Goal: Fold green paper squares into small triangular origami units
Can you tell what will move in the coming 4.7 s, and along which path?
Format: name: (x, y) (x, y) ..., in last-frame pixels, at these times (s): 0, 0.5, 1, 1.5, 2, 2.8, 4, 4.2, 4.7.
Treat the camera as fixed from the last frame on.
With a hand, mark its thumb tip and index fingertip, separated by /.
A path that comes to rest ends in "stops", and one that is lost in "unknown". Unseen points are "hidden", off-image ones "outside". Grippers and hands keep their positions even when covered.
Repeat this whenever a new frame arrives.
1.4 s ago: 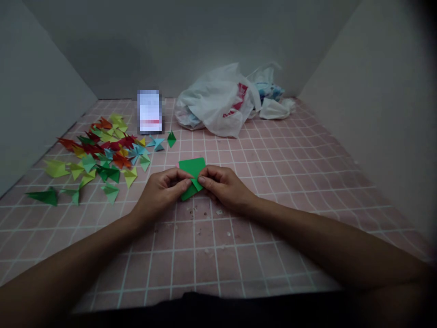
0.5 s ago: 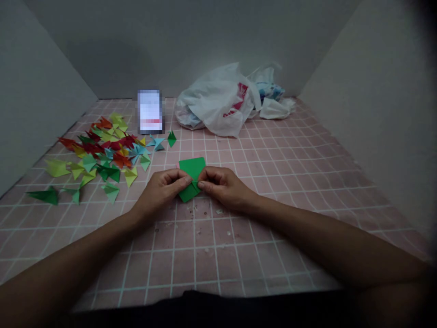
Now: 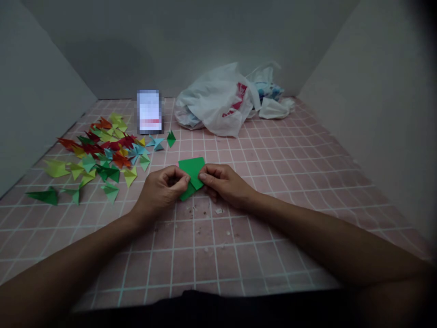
left hand: (191, 179)/(188, 185) (191, 179)/(187, 185) (190, 177)/(185, 183) (190, 174)/(185, 183) (195, 177)/(189, 183) (190, 180)/(195, 172) (191, 180)/(189, 189) (191, 177)/(189, 190) (189, 174)/(184, 189)
right hand: (197, 177)/(203, 185) (196, 181)/(206, 187) (198, 172)/(201, 178) (202, 169)/(206, 178) (199, 172)/(204, 180) (196, 175)/(201, 183) (205, 184)/(199, 187) (205, 183)/(199, 188) (201, 183)/(200, 182)

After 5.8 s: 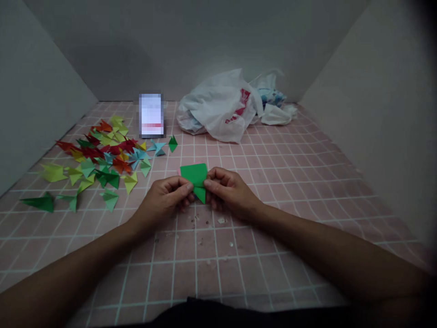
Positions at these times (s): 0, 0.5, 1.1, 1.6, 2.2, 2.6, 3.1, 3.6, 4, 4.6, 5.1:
left hand: (197, 185)/(192, 196) (197, 187)/(192, 193) (198, 186)/(193, 191) (199, 187)/(194, 191) (200, 190)/(195, 190) (201, 192)/(195, 191) (199, 191)/(194, 192) (198, 189)/(194, 189) (201, 188)/(194, 190) (204, 195)/(196, 203) (202, 194)/(195, 199)
right hand: (200, 185)/(208, 188) (200, 189)/(210, 196) (201, 186)/(209, 188) (200, 188)/(210, 188) (199, 191)/(208, 190) (198, 194)/(207, 196) (198, 196)/(206, 198) (199, 198)/(207, 200) (199, 195)/(208, 198) (200, 186)/(208, 194) (207, 174)/(210, 192)

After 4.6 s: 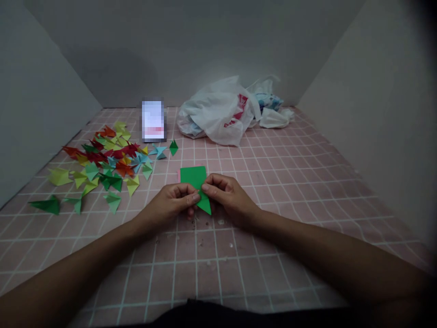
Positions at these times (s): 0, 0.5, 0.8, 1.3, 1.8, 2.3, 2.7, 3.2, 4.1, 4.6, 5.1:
folded green origami paper: (204, 200) (202, 198) (203, 194) (201, 199) (199, 200) (202, 192) (201, 191) (199, 194) (196, 194) (200, 194) (204, 192)
left hand: (203, 196)/(196, 204) (201, 196)/(195, 201) (201, 192)/(196, 198) (200, 194)/(192, 200) (200, 195)/(193, 203) (197, 186)/(194, 194) (199, 190)/(193, 196) (197, 187)/(191, 196) (197, 189)/(194, 196) (199, 191)/(193, 196) (205, 202)/(200, 194)
right hand: (200, 188)/(208, 196) (206, 176)/(209, 194) (201, 184)/(210, 196) (200, 182)/(207, 194) (199, 182)/(207, 199) (202, 180)/(212, 192) (201, 183)/(211, 193) (200, 189)/(206, 199) (199, 195)/(203, 202) (199, 199)/(199, 201) (203, 200)/(204, 203)

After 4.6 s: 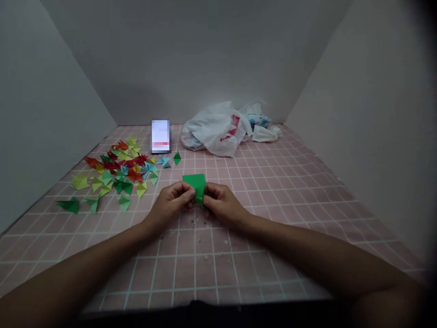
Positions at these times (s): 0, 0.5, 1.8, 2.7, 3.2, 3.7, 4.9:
left hand: (198, 191)/(194, 196) (203, 201)/(200, 195) (198, 204)/(194, 207) (196, 201)/(195, 209) (198, 194)/(198, 194) (200, 193)/(197, 200) (194, 189)/(190, 195)
right hand: (198, 199)/(199, 201) (202, 201)/(203, 203) (206, 199)/(210, 203) (211, 197)/(207, 201) (213, 192)/(205, 190) (204, 198)/(198, 199) (205, 196)/(200, 188)

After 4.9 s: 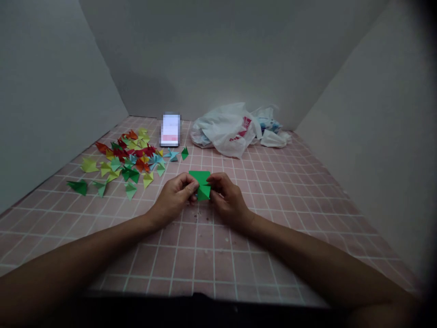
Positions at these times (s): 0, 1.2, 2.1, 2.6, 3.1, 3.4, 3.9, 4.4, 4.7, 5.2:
folded green origami paper: (203, 191) (201, 183) stops
right hand: (210, 192)/(207, 184) (209, 181)/(209, 182) (205, 189)/(207, 189) (212, 182)/(212, 182) (211, 182)/(211, 185) (211, 183)/(212, 187) (212, 183)/(212, 187) (211, 184)/(211, 186) stops

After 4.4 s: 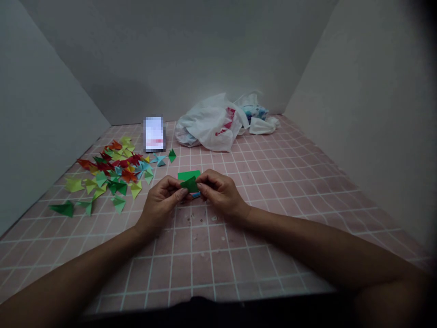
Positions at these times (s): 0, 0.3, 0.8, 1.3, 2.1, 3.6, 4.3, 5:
left hand: (188, 190)/(180, 190) (189, 190)/(181, 190) (189, 191)/(180, 189) (191, 194)/(184, 187) (194, 197)/(189, 198) (191, 192)/(190, 194) (189, 190)/(184, 189) (190, 192)/(188, 189)

